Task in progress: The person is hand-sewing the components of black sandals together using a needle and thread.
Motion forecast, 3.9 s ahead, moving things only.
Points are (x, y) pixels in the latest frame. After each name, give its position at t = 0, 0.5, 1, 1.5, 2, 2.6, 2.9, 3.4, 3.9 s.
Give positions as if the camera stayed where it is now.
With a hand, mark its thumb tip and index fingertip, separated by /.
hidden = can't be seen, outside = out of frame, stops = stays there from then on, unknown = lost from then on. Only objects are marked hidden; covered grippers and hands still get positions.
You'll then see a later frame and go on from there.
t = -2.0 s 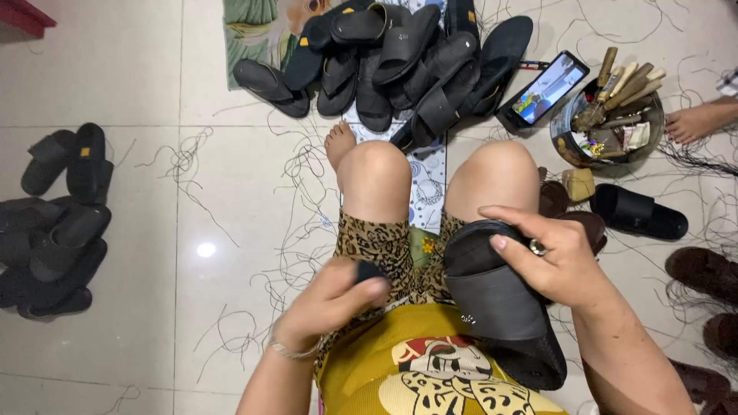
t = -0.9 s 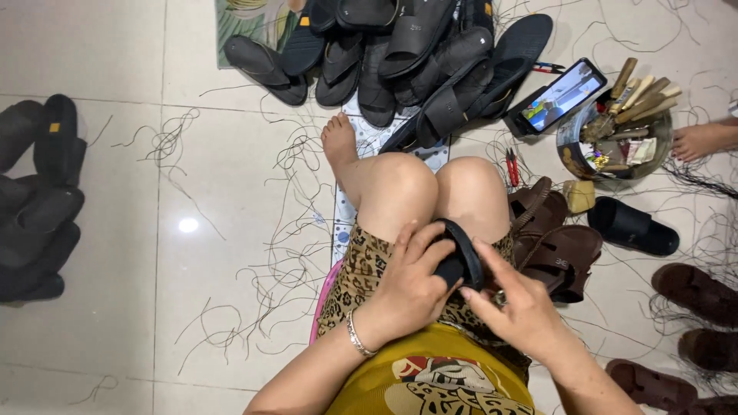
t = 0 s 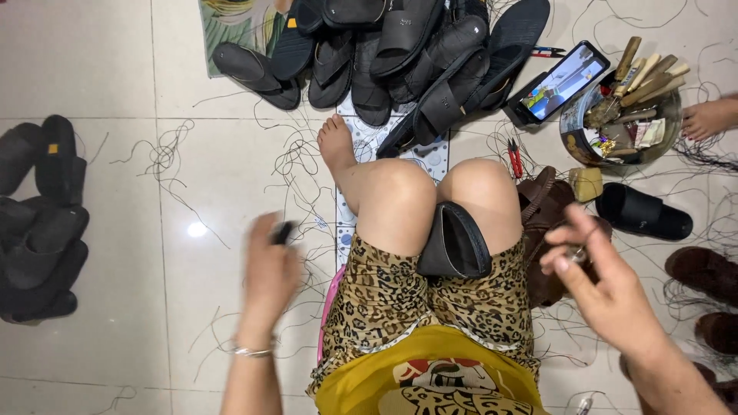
sewing awl: (578, 255) (514, 270) (492, 264) (489, 266) (528, 280) (543, 288) (551, 293) hidden hidden
black sewing thread: hidden hidden hidden (446, 236) (447, 233) (490, 273) (488, 272) (462, 286) (376, 257)
left hand: (293, 246)/(286, 224) (473, 259)/(469, 235) (474, 241)/(457, 237) (438, 280)/(429, 300) (474, 279)/(473, 275) (446, 248)/(458, 242) (454, 255)/(452, 229) (461, 299)/(456, 306) (319, 224)/(312, 205)
right hand: (561, 264)/(570, 206) (538, 291)/(496, 262) (504, 275)/(499, 259) (493, 275)/(502, 265) (549, 300)/(495, 259) (538, 280)/(548, 324) (519, 290)/(508, 278) (486, 306)/(474, 285) (732, 214)/(718, 210)

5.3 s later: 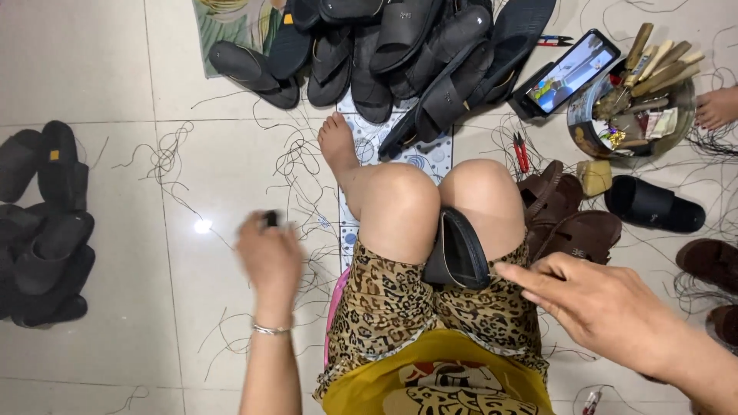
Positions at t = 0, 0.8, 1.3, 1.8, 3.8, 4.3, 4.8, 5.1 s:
sewing awl: (521, 277) (489, 273) (487, 272) (566, 287) hidden hidden (568, 258) (516, 282)
black sewing thread: (369, 258) (410, 249) (445, 240) (456, 279) (450, 273) (405, 261) (430, 236) (375, 266)
left hand: (291, 224)/(274, 217) (481, 286)/(458, 246) (459, 283)/(457, 302) (440, 259)/(442, 239) (423, 320)/(403, 329) (317, 212)/(333, 233) (389, 264)/(401, 264) (286, 231)/(275, 233)
right hand: (542, 301)/(500, 265) (500, 286)/(498, 265) (524, 276)/(495, 269) (533, 291)/(523, 296) unknown

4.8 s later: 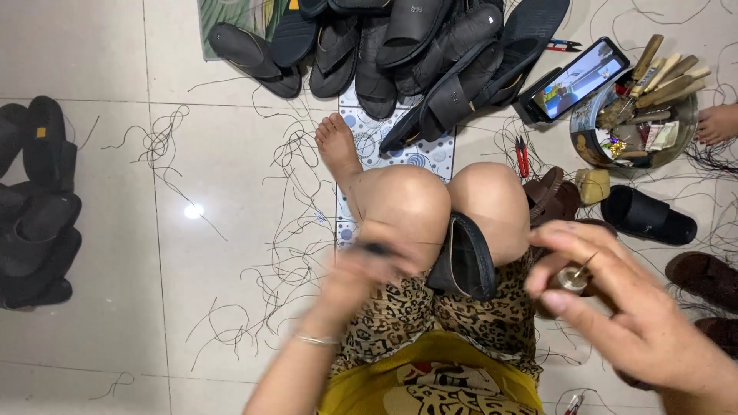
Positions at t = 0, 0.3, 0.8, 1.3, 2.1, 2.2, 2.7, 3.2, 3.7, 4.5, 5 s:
black slide sandal: (464, 257) (464, 257) (473, 253) (470, 253) (466, 253) (466, 253) (466, 253) (466, 253) (466, 253) (464, 260) (479, 240)
sewing awl: (573, 277) (514, 292) (552, 287) (503, 276) (599, 300) (564, 287) (561, 285) (558, 283) (555, 281) hidden hidden
black sewing thread: (432, 244) (370, 267) hidden hidden (530, 294) (504, 280) (455, 285) (448, 283) (390, 249) (402, 267) (375, 243)
left hand: (388, 271)/(400, 271) (280, 228)/(269, 230) (493, 297)/(450, 290) (482, 290)/(463, 260) (457, 267)/(463, 232) (465, 272)/(473, 260) (455, 290)/(460, 258) (420, 307)/(406, 318) (288, 192)/(300, 219) (342, 251)/(358, 266) (299, 262)/(315, 264)
right hand: (550, 308)/(535, 251) (539, 312)/(498, 274) (570, 312)/(506, 278) (500, 288)/(502, 267) (603, 317)/(571, 260) (536, 292)/(525, 291) (486, 312)/(467, 289) (737, 175)/outside (521, 281)/(500, 293) (453, 231)/(463, 189) (517, 253)/(512, 221)

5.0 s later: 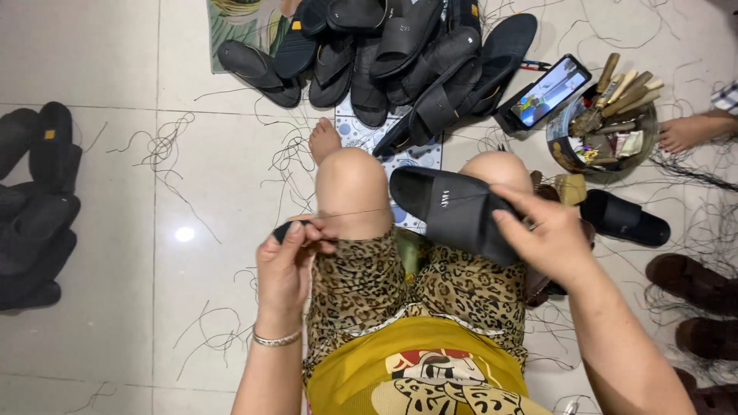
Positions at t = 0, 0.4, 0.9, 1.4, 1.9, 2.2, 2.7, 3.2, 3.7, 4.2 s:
black slide sandal: (464, 212) (440, 229) (449, 228) (446, 226) (441, 221) stops
sewing awl: hidden (540, 234) (516, 281) (510, 283) (480, 268) (482, 265) (556, 276) hidden hidden hidden
black sewing thread: (369, 211) hidden hidden hidden (440, 255) (452, 260) (486, 264) (454, 272) (454, 267) (455, 262)
left hand: (299, 225)/(313, 230) (359, 240)/(327, 210) (469, 285)/(458, 218) (473, 277)/(432, 270) (446, 278)/(442, 272) (444, 266)/(453, 257) (446, 258)/(448, 226) (447, 282)/(449, 255) (317, 229)/(315, 212) (448, 271)/(419, 264)
right hand: (498, 220)/(492, 191) (528, 244)/(519, 199) (518, 300)/(484, 271) (523, 296)/(485, 264) (484, 279)/(483, 259) (481, 274)/(478, 252) (533, 292)/(519, 264) (471, 295)/(461, 271) (664, 221)/(681, 212) (503, 274)/(483, 290)

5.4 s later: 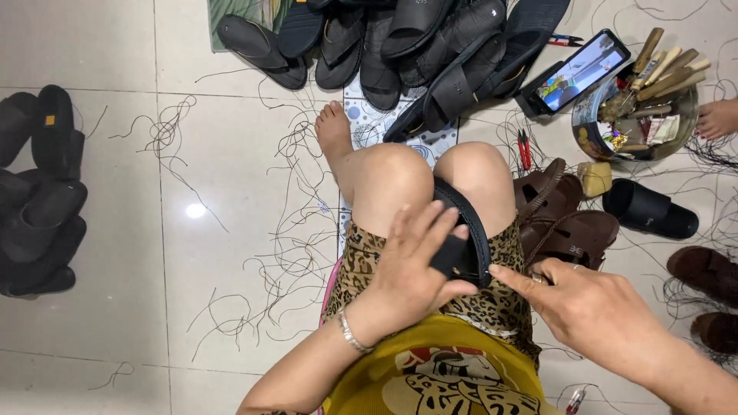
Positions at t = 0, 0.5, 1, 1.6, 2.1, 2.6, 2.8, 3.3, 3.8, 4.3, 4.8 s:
sewing awl: (537, 280) (489, 268) (497, 273) (567, 287) hidden hidden hidden hidden (559, 268) (525, 273) (533, 270)
black sewing thread: hidden hidden (476, 273) (501, 277) (467, 292) (470, 285) (472, 282) (474, 275) (480, 253) (427, 254) hidden
left hand: (475, 292)/(455, 228) (488, 283)/(446, 269) (457, 276)/(469, 271) (446, 264)/(464, 229) (471, 319)/(479, 281) (315, 223)/(332, 212) (472, 315)/(429, 323) (452, 271)/(399, 290) (448, 277)/(448, 260) (397, 228)/(372, 197) (488, 276)/(440, 274)
right hand: (540, 299)/(497, 269) (498, 278)/(506, 271) (500, 279)/(498, 262) (537, 296)/(520, 275) (473, 296)/(467, 278) (726, 197)/(719, 191) (529, 250)/(523, 234) (528, 276)/(512, 306) (529, 286)/(519, 262) (535, 295)/(496, 260) (559, 293)/(500, 260)

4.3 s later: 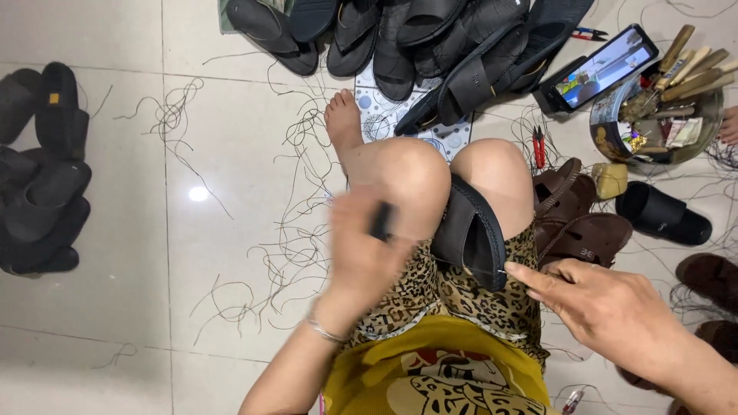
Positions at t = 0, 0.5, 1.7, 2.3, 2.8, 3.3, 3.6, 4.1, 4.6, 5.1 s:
sewing awl: (542, 278) (550, 276) (619, 288) (547, 288) (572, 291) (526, 308) (529, 311) (535, 321) (538, 307) outside
black sewing thread: (444, 256) hidden (542, 283) (494, 276) (502, 270) (490, 289) (505, 280) (501, 294) (504, 299) (572, 270)
left hand: (415, 227)/(388, 194) (507, 282)/(455, 276) (458, 246)/(485, 221) (484, 292)/(490, 260) (459, 283)/(468, 263) (490, 312)/(501, 293) (477, 297)/(489, 284) (494, 273)/(473, 248) (515, 323)/(514, 300) (441, 312)/(461, 312)
right hand: (551, 301)/(513, 264) (576, 301)/(516, 263) (589, 302)/(579, 249) (510, 286)/(494, 272) (532, 283)/(530, 268) (501, 287)/(497, 277) (542, 260)/(539, 258) (510, 309)/(508, 296) (502, 299)/(495, 279) (699, 207)/(718, 182)

